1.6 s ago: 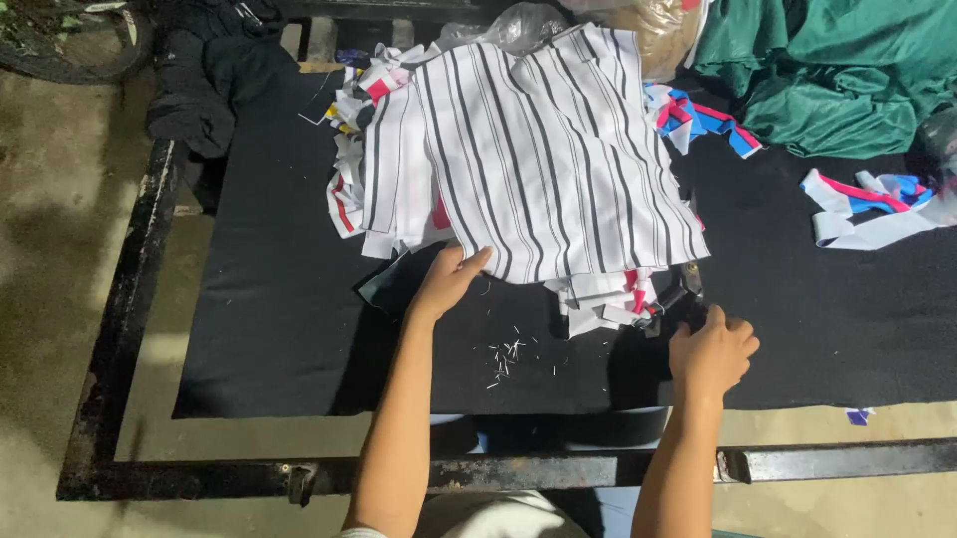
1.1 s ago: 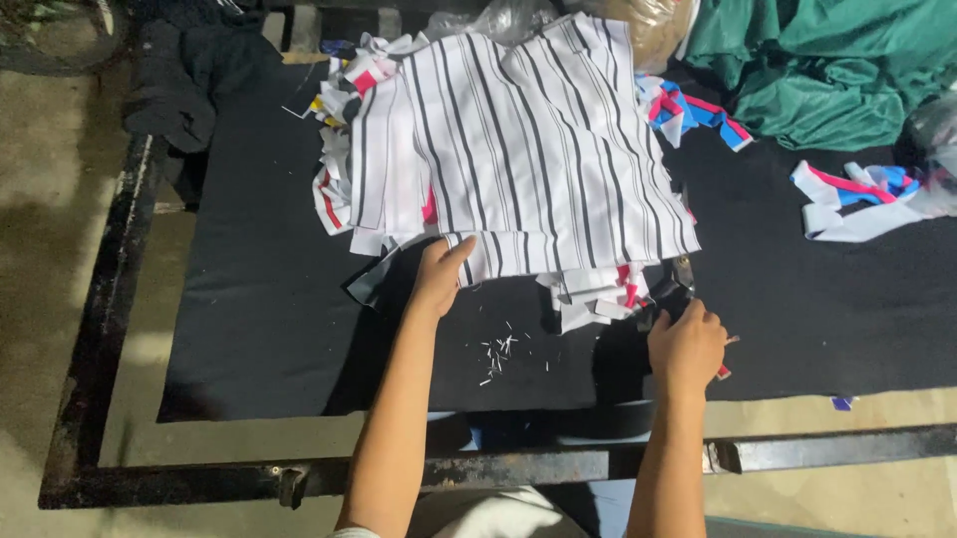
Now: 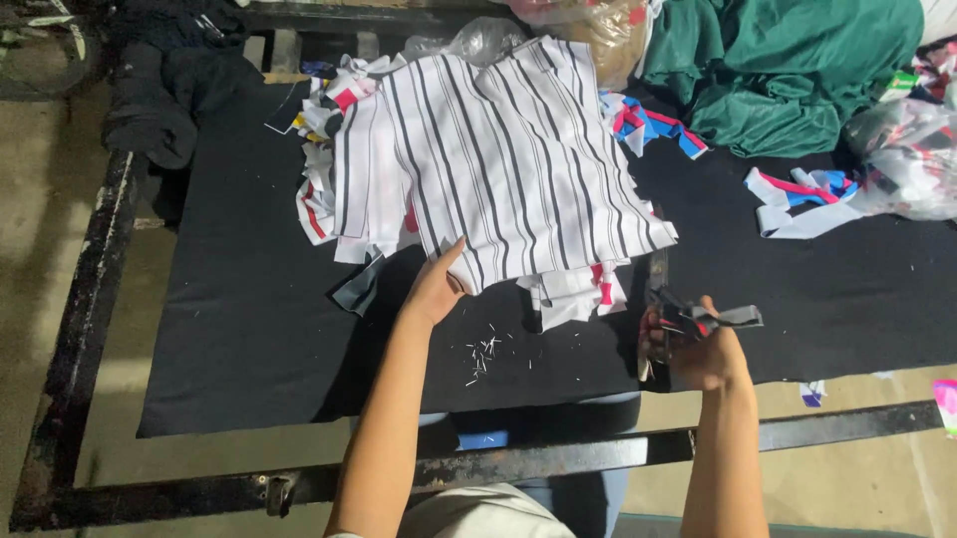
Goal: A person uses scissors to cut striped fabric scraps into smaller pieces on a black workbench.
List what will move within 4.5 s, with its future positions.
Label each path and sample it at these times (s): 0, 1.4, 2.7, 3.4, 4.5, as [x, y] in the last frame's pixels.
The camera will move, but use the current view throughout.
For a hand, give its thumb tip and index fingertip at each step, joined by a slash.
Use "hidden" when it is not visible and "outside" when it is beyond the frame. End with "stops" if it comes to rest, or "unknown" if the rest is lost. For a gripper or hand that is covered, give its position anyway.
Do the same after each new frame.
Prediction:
large scissors with cloth-wrapped handles: [659, 296] [588, 276] [572, 282] [578, 286] [538, 296]
left hand: [465, 237]/[461, 238] [461, 229]/[461, 227] [490, 260]/[479, 241] [492, 269]/[476, 240] [480, 248]/[469, 235]
right hand: [698, 286]/[647, 308] [594, 320]/[573, 320] [562, 323]/[556, 320] [608, 310]/[562, 319] [547, 336]/[545, 330]

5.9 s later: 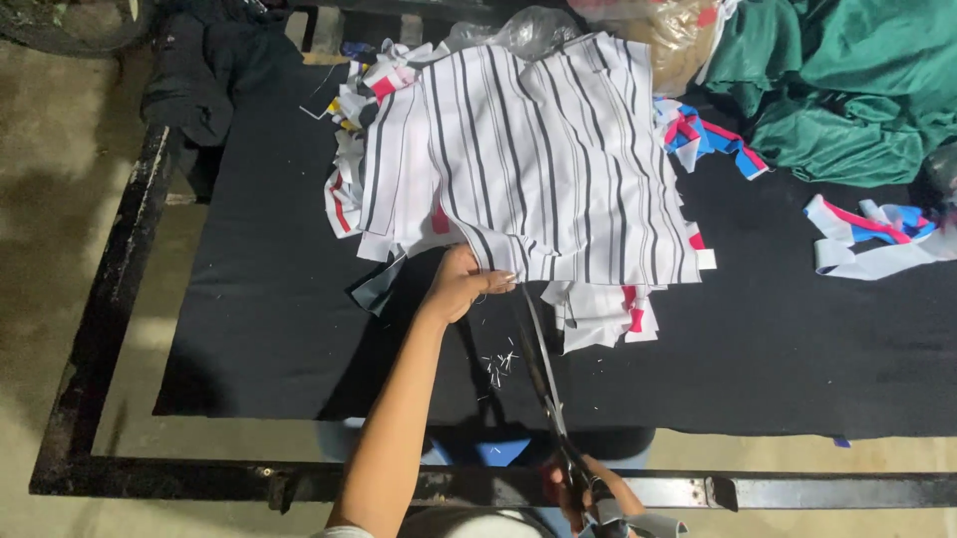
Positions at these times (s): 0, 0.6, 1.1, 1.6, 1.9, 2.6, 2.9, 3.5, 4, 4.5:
large scissors with cloth-wrapped handles: [558, 421] [545, 403] [534, 394] [528, 382] stops
left hand: [510, 277]/[510, 255] [497, 283]/[500, 254] [501, 292]/[503, 242] [501, 294]/[503, 235] [503, 294]/[503, 235] [500, 290]/[499, 232] stops
right hand: [577, 502]/[551, 479] [556, 456]/[534, 447] [536, 434]/[519, 429] [529, 428]/[517, 426] [528, 426]/[517, 427] [530, 436]/[519, 434] [528, 431]/[517, 434] [523, 432]/[517, 432] [528, 444]/[520, 439] [529, 441]/[519, 438]

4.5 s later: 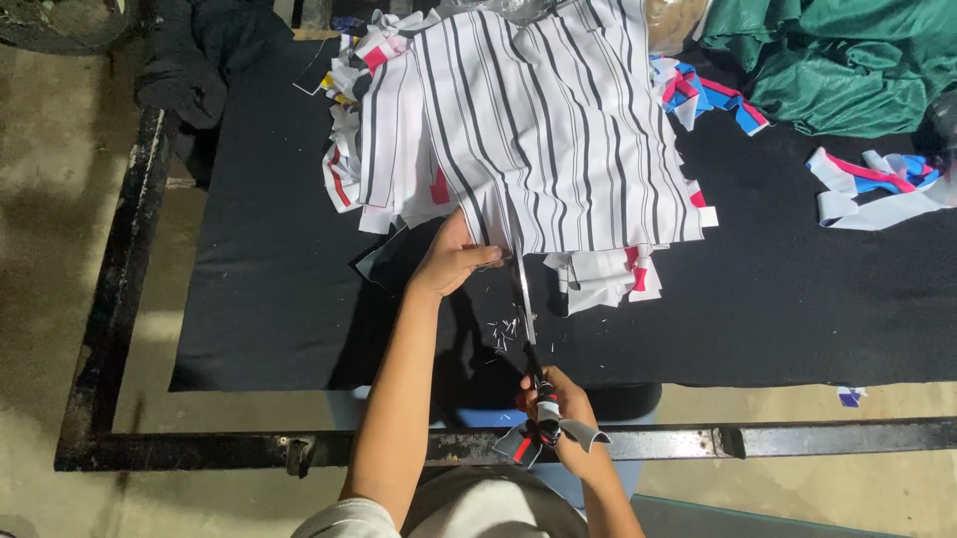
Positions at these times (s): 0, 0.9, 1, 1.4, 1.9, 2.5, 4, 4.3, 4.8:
large scissors with cloth-wrapped handles: [531, 342] [539, 341] [541, 342] [538, 344] [538, 344] [534, 344] [569, 371] [664, 374] [735, 296]
left hand: [500, 252]/[494, 194] [500, 253]/[494, 195] [501, 253]/[493, 193] [501, 253]/[496, 195] [501, 253]/[496, 196] [499, 253]/[494, 195] [498, 253]/[490, 193] [501, 253]/[495, 198] [515, 256]/[505, 215]
right hand: [534, 397]/[525, 395] [550, 395]/[538, 397] [549, 395]/[537, 397] [550, 396]/[538, 398] [545, 397]/[540, 399] [546, 392]/[539, 402] [600, 429]/[564, 420] [679, 430]/[657, 423] [716, 318]/[727, 321]

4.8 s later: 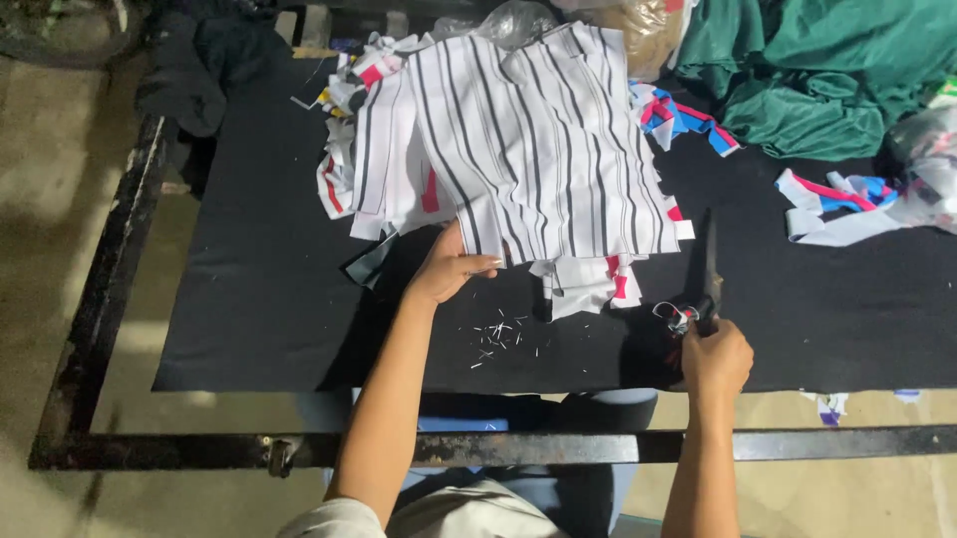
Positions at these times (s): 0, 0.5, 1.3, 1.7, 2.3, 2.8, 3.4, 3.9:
white fabric piece with black stripes: [532, 146] [530, 141] [536, 138] [528, 142] [527, 154] [528, 158] [548, 165] [565, 115]
left hand: [502, 261]/[494, 222] [479, 245]/[471, 222] [480, 219]/[476, 220] [463, 209]/[462, 206] [417, 197]/[411, 195] [453, 214]/[433, 211] [453, 196]/[431, 237] [465, 34]/[461, 47]
right hand: [694, 326]/[705, 331] [678, 315]/[709, 320] [584, 232]/[581, 231] [581, 238]/[590, 230] [705, 226]/[677, 229] [632, 239]/[638, 238] [735, 192]/[720, 203] [737, 27]/[752, 32]

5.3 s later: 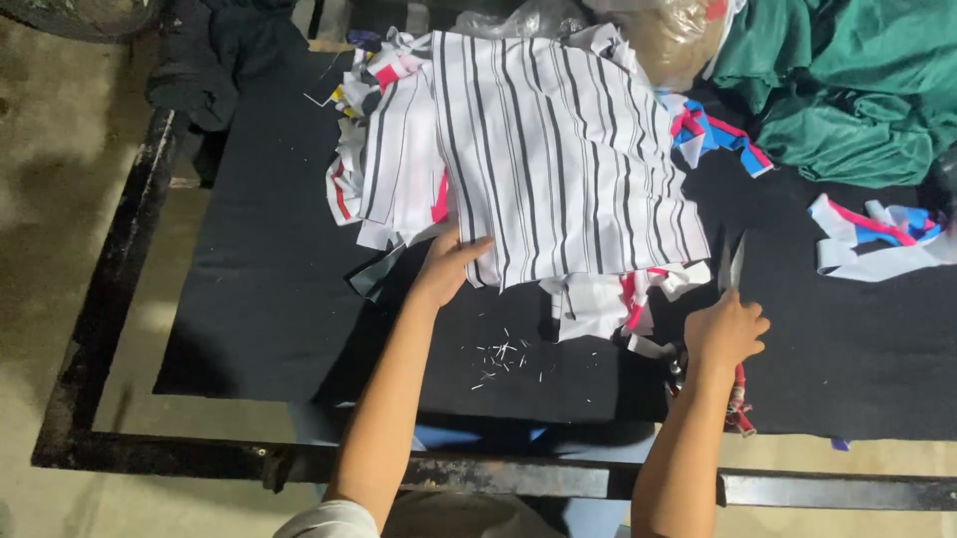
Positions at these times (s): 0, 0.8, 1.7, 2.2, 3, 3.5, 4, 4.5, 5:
large scissors with cloth-wrapped handles: [728, 303] [710, 294] [709, 293] [711, 292] [715, 250] [597, 283] [548, 406] [530, 387] [519, 355]
left hand: [496, 237]/[491, 225] [496, 234]/[492, 233] [495, 237]/[495, 228] [493, 229]/[497, 228] [483, 226]/[486, 217] [505, 250]/[495, 237] [482, 256]/[476, 225] [488, 263]/[485, 236] [491, 271]/[489, 236]
right hand: [711, 312]/[726, 302] [703, 317]/[716, 319] [684, 327]/[714, 316] [696, 316]/[704, 300] [745, 260]/[704, 270] [674, 322]/[585, 299] [568, 474]/[527, 436] [542, 463]/[516, 448] [523, 418]/[505, 415]

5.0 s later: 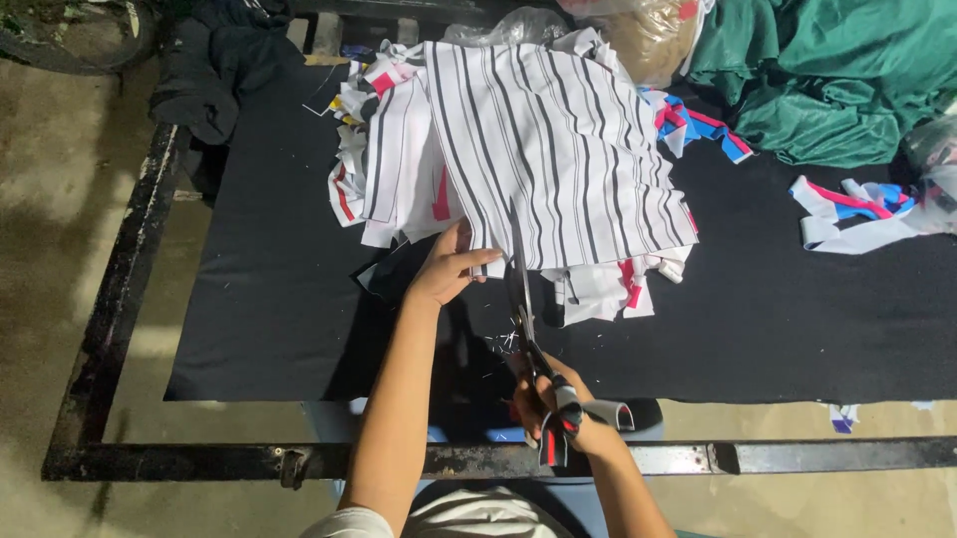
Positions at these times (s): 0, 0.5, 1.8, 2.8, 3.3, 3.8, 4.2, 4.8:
large scissors with cloth-wrapped handles: [528, 335] [522, 312] [522, 313] [519, 311] [517, 310] [516, 310] [523, 321] [733, 280]
left hand: [496, 255]/[492, 223] [499, 256]/[488, 232] [498, 260]/[487, 232] [498, 258]/[484, 235] [497, 258]/[486, 236] [495, 260]/[484, 237] [497, 260]/[485, 238] [479, 213]/[472, 220]
right hand: [539, 382]/[521, 387] [518, 346]/[513, 364] [510, 348]/[505, 361] [506, 349]/[505, 360] [505, 348]/[508, 363] [499, 346]/[507, 368] [510, 366]/[506, 371] [700, 306]/[726, 307]

